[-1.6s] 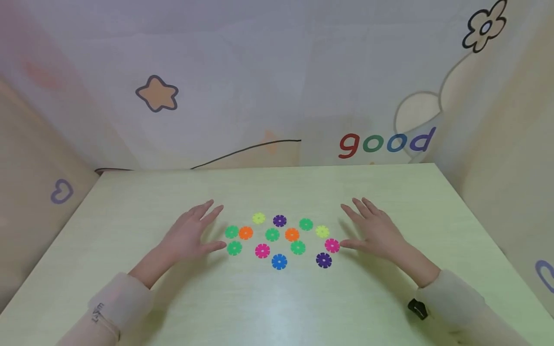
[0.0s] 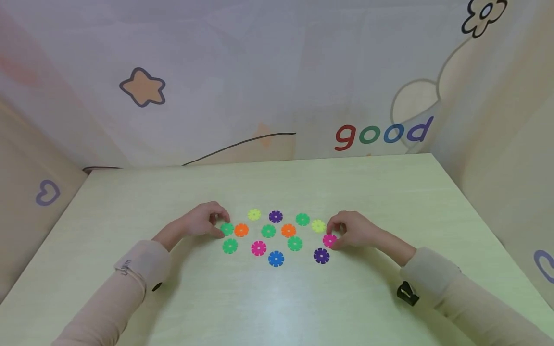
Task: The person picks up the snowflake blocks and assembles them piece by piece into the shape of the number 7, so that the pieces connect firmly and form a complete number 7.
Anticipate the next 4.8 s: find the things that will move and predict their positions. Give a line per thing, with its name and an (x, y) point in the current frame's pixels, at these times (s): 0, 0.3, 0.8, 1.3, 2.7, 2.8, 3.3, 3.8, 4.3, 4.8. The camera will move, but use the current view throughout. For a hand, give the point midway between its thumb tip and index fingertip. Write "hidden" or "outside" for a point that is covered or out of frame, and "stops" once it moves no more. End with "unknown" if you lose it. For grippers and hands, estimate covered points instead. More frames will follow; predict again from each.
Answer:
green snowflake block: (227, 229) (225, 228) (224, 227) (228, 225) (243, 222) (244, 222) (251, 222) (260, 224) (266, 226) (271, 228)
pink snowflake block: (330, 240) (332, 240) (334, 239) (332, 236) (315, 223) (313, 223) (305, 221) (299, 221) (294, 221) (290, 224)
left hand: (234, 224) (231, 224) (233, 220) (236, 217) (248, 214) (250, 214) (256, 215) (265, 217) (270, 218) (274, 220)
right hand: (328, 236) (331, 236) (332, 237) (330, 234) (313, 221) (311, 221) (304, 221) (299, 220) (293, 221) (290, 223)

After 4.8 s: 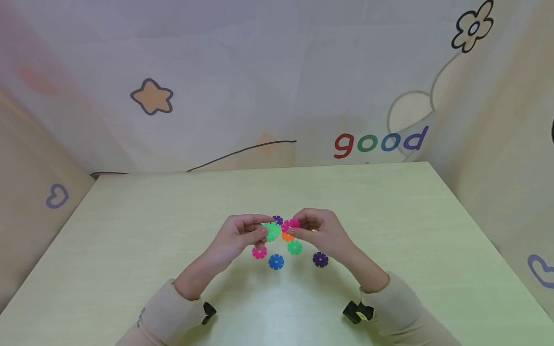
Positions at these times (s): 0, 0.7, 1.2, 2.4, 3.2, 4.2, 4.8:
pink snowflake block: (290, 226) (290, 228) (289, 234) (289, 237) (285, 236) stops
left hand: (275, 222) (277, 223) (281, 230) (282, 236) (278, 235) stops
right hand: (290, 225) (289, 230) (288, 235) (290, 240) (309, 241) (322, 253) (323, 255)

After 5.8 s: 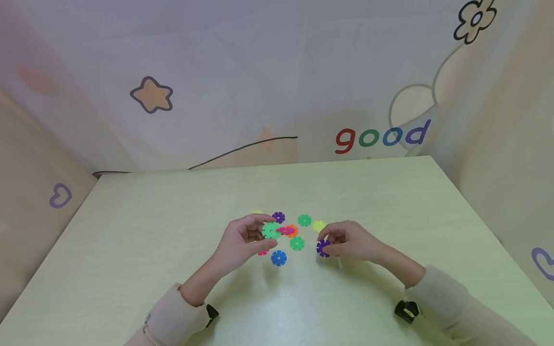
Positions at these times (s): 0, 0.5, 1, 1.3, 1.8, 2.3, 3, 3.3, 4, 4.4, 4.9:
purple snowflake block: (324, 248) (322, 239) (317, 234) (313, 231) (309, 229) (305, 231) (302, 232) (301, 233) (298, 234) stops
left hand: (279, 228) (280, 230) (280, 230) (281, 230) (283, 228) (285, 228) (287, 226) (287, 227) (287, 227) (286, 227) (294, 232)
right hand: (321, 242) (319, 234) (315, 227) (312, 223) (309, 222) (305, 222) (302, 225) stops

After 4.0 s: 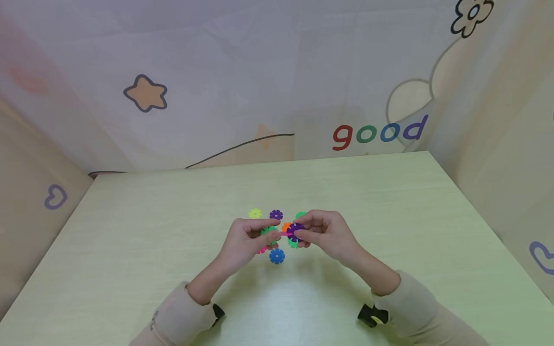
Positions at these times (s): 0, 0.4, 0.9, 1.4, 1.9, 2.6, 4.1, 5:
green snowflake block: (270, 235) (269, 233) (267, 239) (264, 239) (261, 238) stops
pink snowflake block: (283, 234) (282, 232) (280, 236) (278, 238) (275, 237) stops
right hand: (296, 226) (298, 223) (297, 226) (298, 229) (311, 225) (320, 221) (322, 226) (320, 228)

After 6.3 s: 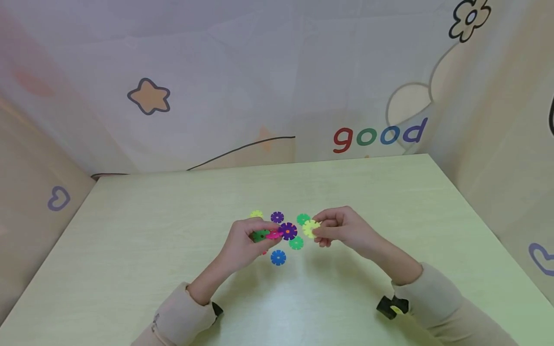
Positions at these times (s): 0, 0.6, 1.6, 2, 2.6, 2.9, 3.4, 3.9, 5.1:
green snowflake block: (261, 235) (263, 238) (258, 235) (259, 237) (254, 237) (250, 236) stops
pink snowflake block: (274, 235) (277, 237) (271, 235) (270, 237) (266, 234) (262, 233) stops
purple snowflake block: (287, 231) (289, 232) (286, 235) (285, 236) (280, 235) (278, 233) stops
yellow snowflake block: (312, 229) (305, 231) (300, 234) (298, 235) (293, 235) (291, 233) stops
right hand: (312, 224) (306, 226) (300, 229) (298, 230) (303, 221) (311, 211) (307, 210) (305, 213) (311, 218)

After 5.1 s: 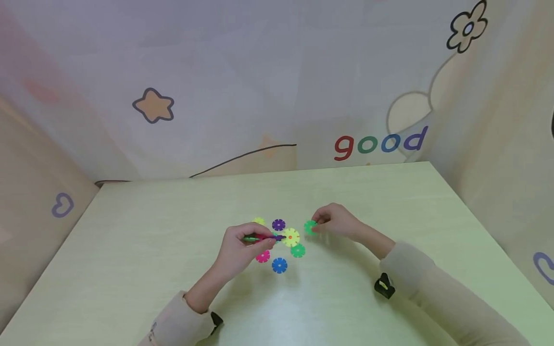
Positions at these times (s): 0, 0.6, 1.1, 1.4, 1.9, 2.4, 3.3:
green snowflake block: (311, 228) (315, 230) (317, 234) (315, 236) (310, 238) (308, 238) (307, 241)
right hand: (312, 224) (317, 228) (317, 231) (315, 233) (312, 234) (310, 236) (309, 240)

